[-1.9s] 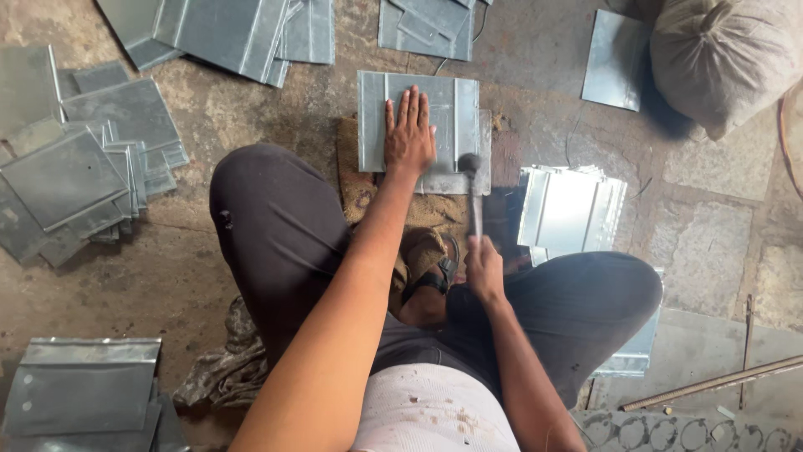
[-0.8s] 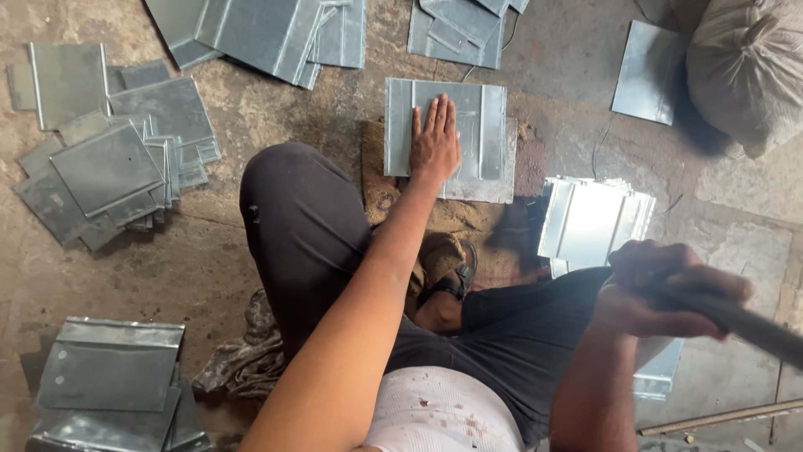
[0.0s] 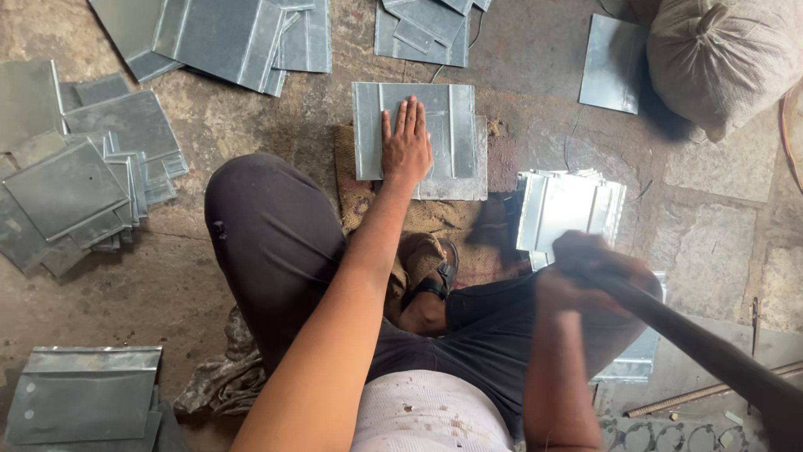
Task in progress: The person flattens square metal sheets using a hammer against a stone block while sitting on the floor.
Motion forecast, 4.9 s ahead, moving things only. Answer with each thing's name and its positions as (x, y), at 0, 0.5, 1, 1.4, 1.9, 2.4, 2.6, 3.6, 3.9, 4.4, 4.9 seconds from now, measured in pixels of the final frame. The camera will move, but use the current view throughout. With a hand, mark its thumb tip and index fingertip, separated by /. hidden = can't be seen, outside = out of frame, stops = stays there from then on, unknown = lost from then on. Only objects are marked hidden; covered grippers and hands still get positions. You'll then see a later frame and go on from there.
hammer with dark head: (703, 349) (741, 200) (497, 174) (743, 341) (697, 212) (493, 170) (619, 146) (654, 256) (494, 172) (626, 267) (751, 221)
ridged square metal sheet: (413, 132) (414, 133) (413, 142) (421, 146) (421, 147) (414, 148) (418, 151) (431, 153) (425, 161) stops
left hand: (426, 133)/(419, 103) (426, 137)/(419, 105) (425, 139)/(419, 107) (428, 148)/(427, 113) (424, 144)/(427, 112) (424, 142)/(422, 111) (426, 136)/(421, 104) (437, 141)/(435, 111) (429, 142)/(428, 112) (426, 147)/(424, 117) (426, 149)/(424, 118)
right hand: (580, 247)/(559, 237) (650, 241)/(612, 225) (506, 212)/(491, 223) (623, 239)/(601, 218) (621, 237)/(590, 236) (491, 210)/(477, 223) (584, 204)/(569, 218) (554, 211)/(545, 204) (492, 207)/(483, 221) (587, 239)/(594, 250) (659, 243)/(636, 213)

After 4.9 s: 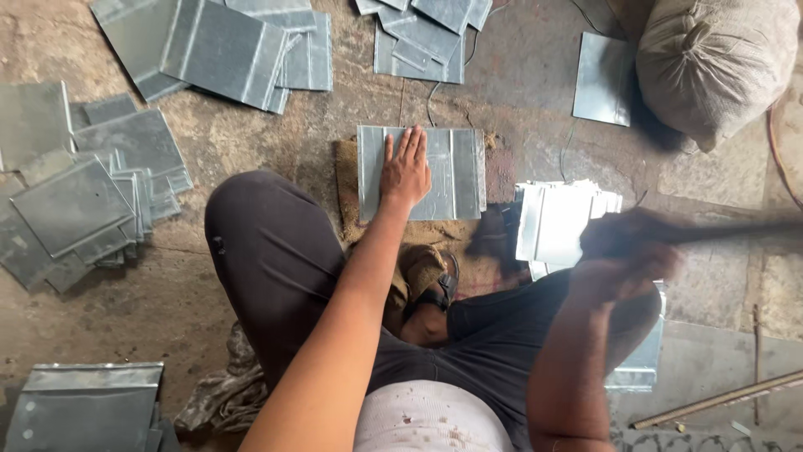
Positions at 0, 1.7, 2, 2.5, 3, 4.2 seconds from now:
hammer with dark head: (740, 231) (489, 167) (555, 121) (475, 163) (733, 317) (559, 201)
ridged square metal sheet: (418, 173) (419, 167) (422, 173) (419, 173) (423, 167) (422, 147)
left hand: (423, 159)/(420, 129) (428, 160)/(423, 126) (428, 163)/(426, 132) (429, 165)/(425, 132) (430, 157)/(424, 126) (396, 135)/(362, 126)
right hand: (650, 253)/(628, 223) (504, 208)/(504, 213) (545, 193)/(527, 206) (484, 192)/(477, 206) (654, 316)/(641, 283) (521, 229)/(506, 233)

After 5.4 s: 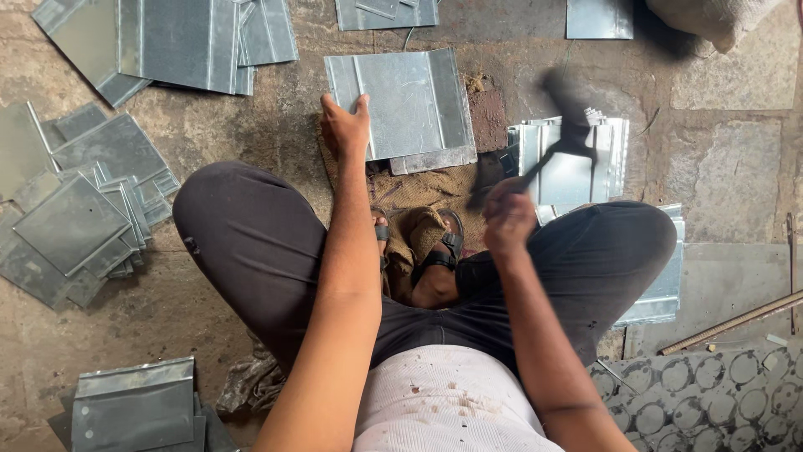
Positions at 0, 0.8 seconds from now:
hammer with dark head: (547, 156) (486, 155)
right hand: (511, 194)/(490, 194) (491, 192)/(478, 208)

